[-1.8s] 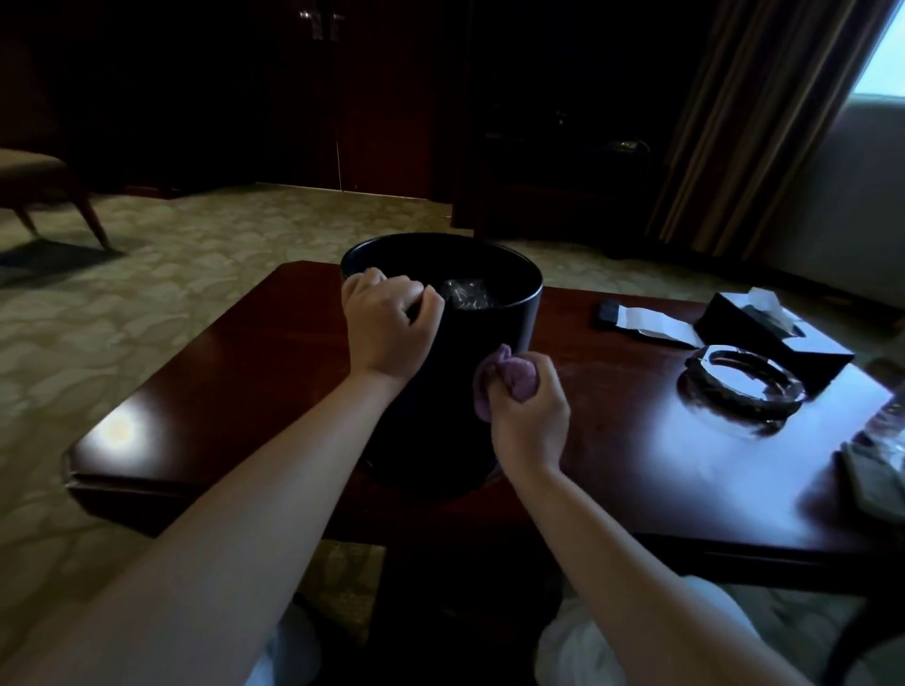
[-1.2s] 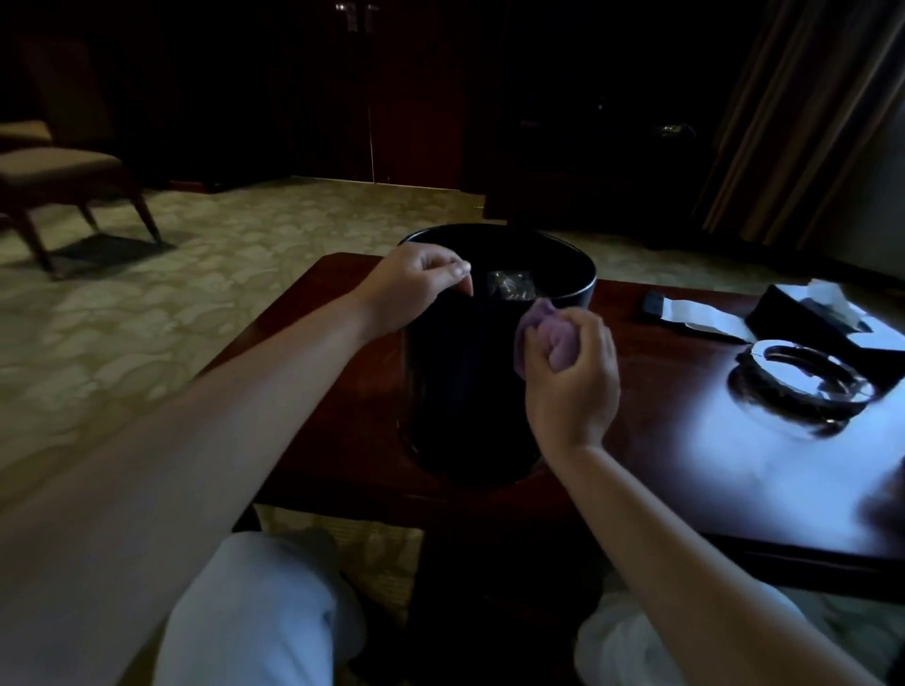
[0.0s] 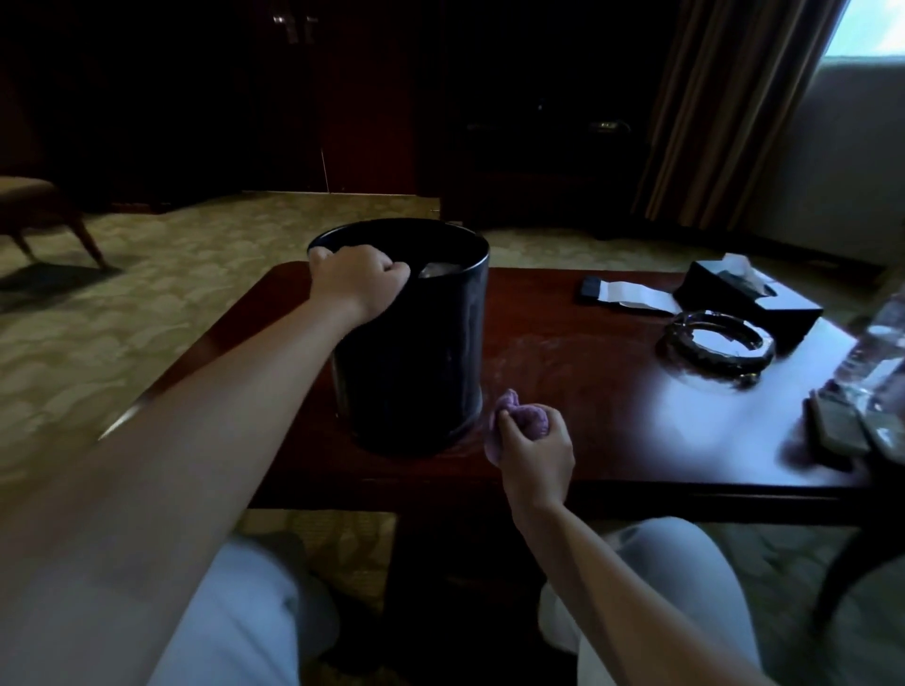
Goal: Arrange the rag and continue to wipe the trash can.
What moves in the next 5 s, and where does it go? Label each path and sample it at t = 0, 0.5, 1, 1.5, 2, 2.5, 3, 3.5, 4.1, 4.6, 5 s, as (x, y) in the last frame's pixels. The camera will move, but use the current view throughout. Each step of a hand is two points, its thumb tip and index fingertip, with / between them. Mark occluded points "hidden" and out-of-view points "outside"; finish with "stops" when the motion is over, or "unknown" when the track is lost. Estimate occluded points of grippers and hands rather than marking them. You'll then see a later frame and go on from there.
purple rag: (515, 421) (498, 412) (483, 418) (496, 384) (482, 375) (485, 377) (486, 367) (483, 383) (451, 448) (417, 443) (427, 431)
left hand: (392, 256)/(378, 290) (419, 251)/(402, 285) (445, 254)/(433, 282) (464, 247)/(429, 301) (454, 255)/(430, 293) (448, 253)/(428, 289) (449, 257)/(427, 293) (449, 257)/(428, 295) (448, 288)/(450, 273) (450, 281)/(454, 267) (450, 278)/(452, 270)
right hand: (505, 409)/(516, 412) (480, 399)/(493, 401) (464, 403)/(476, 402) (489, 378)/(496, 376) (472, 356)/(479, 363) (481, 358)/(473, 372) (483, 354)/(477, 369) (476, 363)/(475, 373) (457, 435)/(449, 440) (412, 435)/(418, 435) (411, 420)/(419, 420)

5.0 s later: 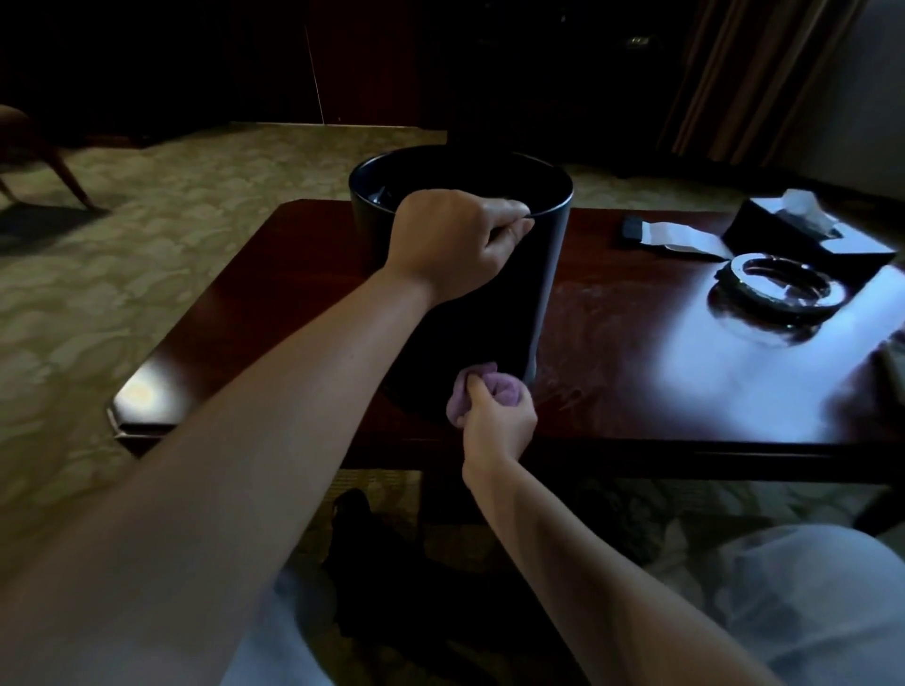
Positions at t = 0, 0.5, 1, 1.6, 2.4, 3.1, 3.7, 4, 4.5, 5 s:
purple rag: (482, 390) (481, 399) (548, 403) (567, 363) (570, 237) (543, 345) (526, 395) (545, 329) (494, 397) (541, 385)
left hand: (529, 210)/(527, 202) (530, 207)/(519, 218) (520, 194)/(472, 242) (507, 176)/(484, 241) (510, 183)/(479, 239) (507, 183)/(482, 244) stops
right hand: (464, 378)/(473, 379) (472, 389)/(480, 394) (532, 392)/(538, 394) (556, 350)/(570, 354) (557, 216)/(570, 223) (550, 312)/(556, 325) (529, 376)/(525, 389) (537, 311)/(543, 318) (486, 385)/(493, 390) (529, 364)/(535, 375)

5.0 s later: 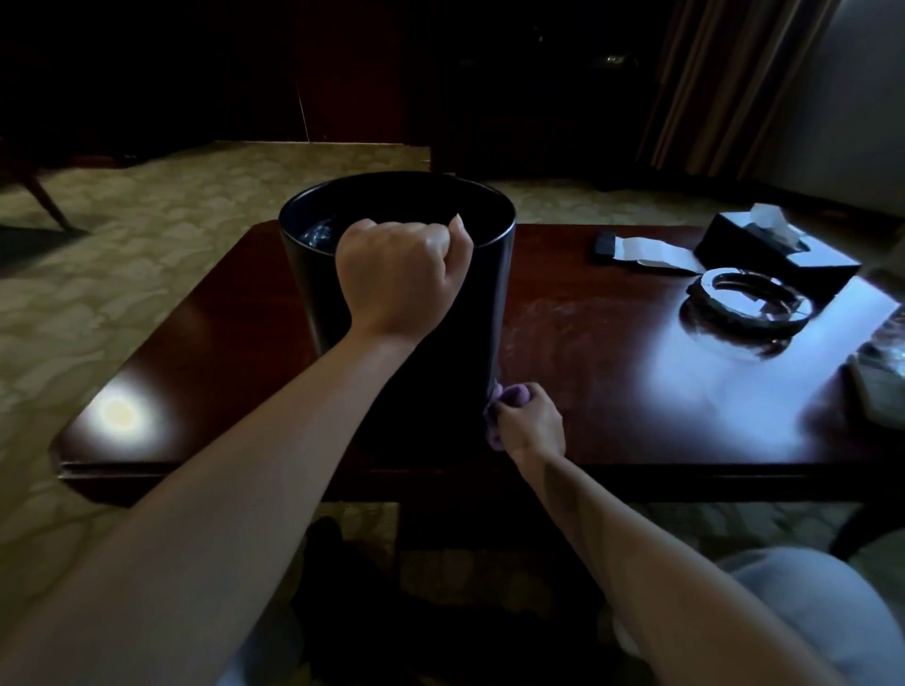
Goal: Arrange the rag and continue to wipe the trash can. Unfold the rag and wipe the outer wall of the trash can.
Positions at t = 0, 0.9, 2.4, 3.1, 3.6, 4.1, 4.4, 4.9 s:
black trash can: (406, 317) (406, 312) (408, 310) (394, 312) (404, 306) (427, 306) stops
purple rag: (505, 410) (507, 399) (507, 393) (481, 417) (494, 422) (490, 430) (504, 434) (485, 452)
left hand: (449, 214)/(430, 274) (444, 211)/(424, 273) (446, 215)/(428, 272) (373, 213)/(349, 261) (390, 215)/(360, 264) (400, 202)/(357, 257) (365, 202)/(366, 230) (474, 421)/(466, 439)
right hand: (492, 389)/(499, 400) (497, 389)/(504, 400) (501, 383)/(505, 381) (467, 410)/(474, 408) (480, 412)/(488, 412) (479, 420)/(483, 418) (500, 414)/(498, 423) (502, 437)/(469, 429)

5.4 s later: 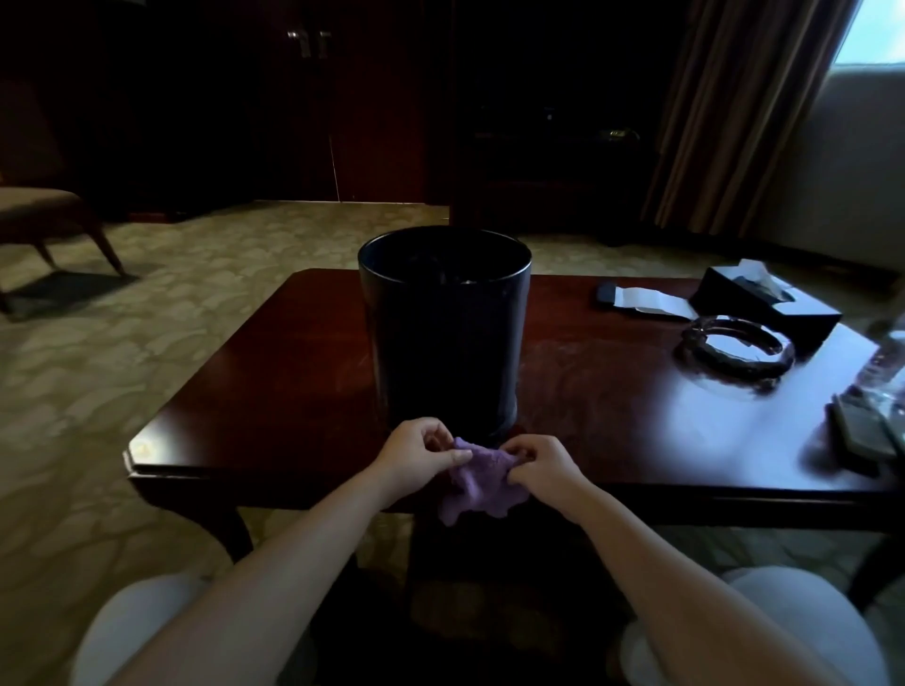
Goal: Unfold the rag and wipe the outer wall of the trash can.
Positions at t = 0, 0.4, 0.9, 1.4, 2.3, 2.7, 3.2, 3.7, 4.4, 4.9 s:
purple rag: (482, 478) (475, 477) (487, 464) (479, 464) (487, 354) (485, 312) (473, 317) (479, 312) (482, 387) (486, 301)
left hand: (469, 454)/(453, 450) (461, 447)/(442, 449) (459, 473)/(452, 433) (435, 482)/(439, 438) (400, 348)/(408, 319) (418, 312)/(415, 307) (422, 302)/(441, 258) (429, 300)/(454, 281) (438, 255)/(458, 285) (440, 263)/(454, 286)
right hand: (516, 483)/(497, 465) (505, 462)/(509, 464) (551, 432)/(553, 403) (517, 481)/(502, 439) (582, 355)/(567, 352) (525, 292)/(547, 294) (535, 290)/(533, 288) (529, 268)/(536, 261) (527, 336)/(506, 338) (535, 224)/(520, 215)

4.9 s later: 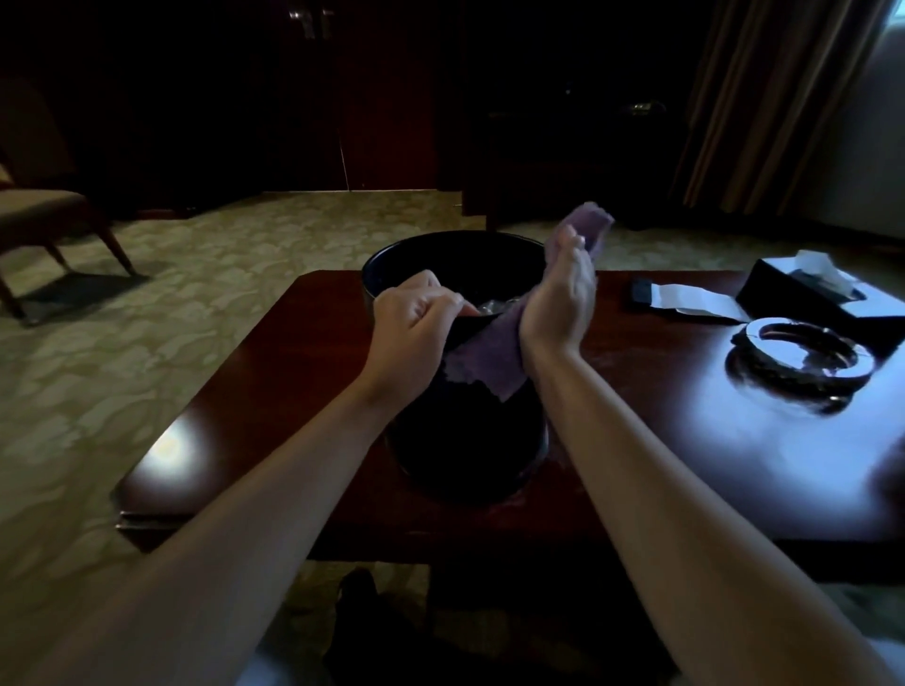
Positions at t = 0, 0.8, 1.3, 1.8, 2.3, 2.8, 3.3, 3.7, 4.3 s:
black trash can: (464, 362) (442, 362) (455, 358) (464, 355) (459, 356) (451, 356) (449, 354) (466, 355) (467, 354)
purple rag: (515, 328) (476, 391) (497, 446) (481, 477) (504, 469) (504, 480) (514, 466) (541, 369) (559, 306)
left hand: (459, 293)/(477, 319) (448, 287)/(432, 329) (435, 295)/(417, 324) (437, 290)/(411, 320) (431, 293)/(406, 321) (430, 286)/(407, 321) (427, 288)/(408, 317) (417, 297)/(387, 307) (449, 300)/(355, 280)
right hand: (577, 236)/(555, 221) (535, 316)/(559, 294) (544, 358)/(532, 355) (536, 424)/(548, 424) (539, 404)/(530, 399) (545, 402)/(525, 409) (548, 388)/(518, 395) (565, 324)/(574, 297) (552, 308)/(574, 283)

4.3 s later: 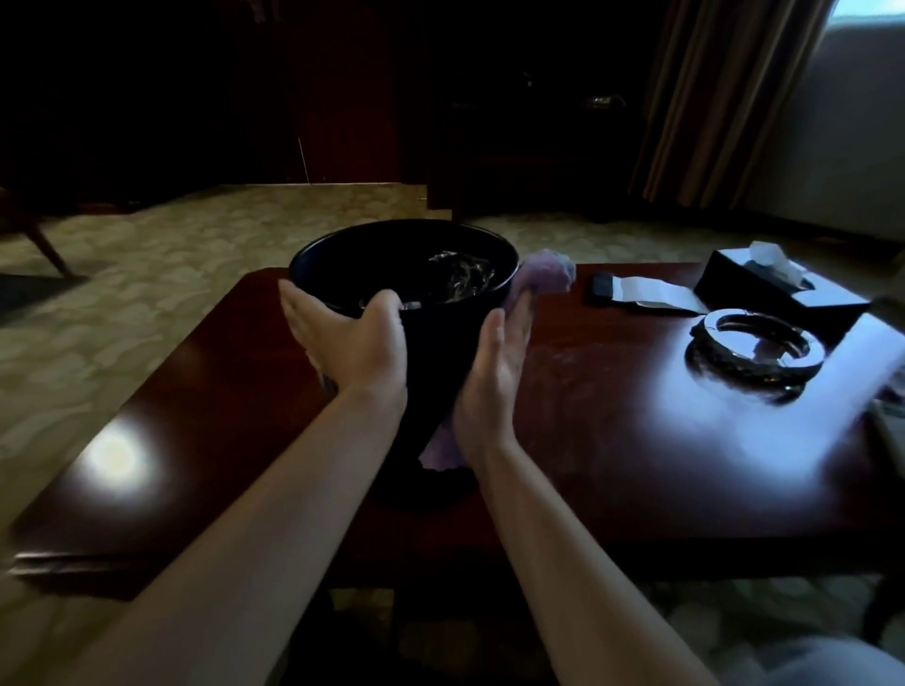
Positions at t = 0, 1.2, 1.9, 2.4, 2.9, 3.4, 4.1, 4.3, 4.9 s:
black trash can: (413, 359) (406, 363) (415, 365) (414, 364) (422, 361) (426, 368) (442, 357) (442, 355) (446, 350)
purple rag: (509, 304) (513, 248) (530, 327) (517, 335) (511, 405) (478, 504) (456, 531) (479, 501) (471, 437)
left hand: (386, 300)/(281, 279) (337, 299)/(315, 253) (336, 302)/(319, 254) (329, 298)/(320, 248) (340, 298)/(358, 249) (367, 287)/(298, 299) (414, 285)/(330, 276) (409, 288)/(326, 274) (374, 278)/(378, 280)
right hand: (499, 307)/(526, 279) (493, 282)/(533, 246) (522, 333)/(538, 330) (553, 281)/(530, 261) (536, 319)/(507, 322) (521, 407)/(511, 418) (503, 437)/(499, 441) (522, 419)/(517, 421) (527, 365)/(536, 364)

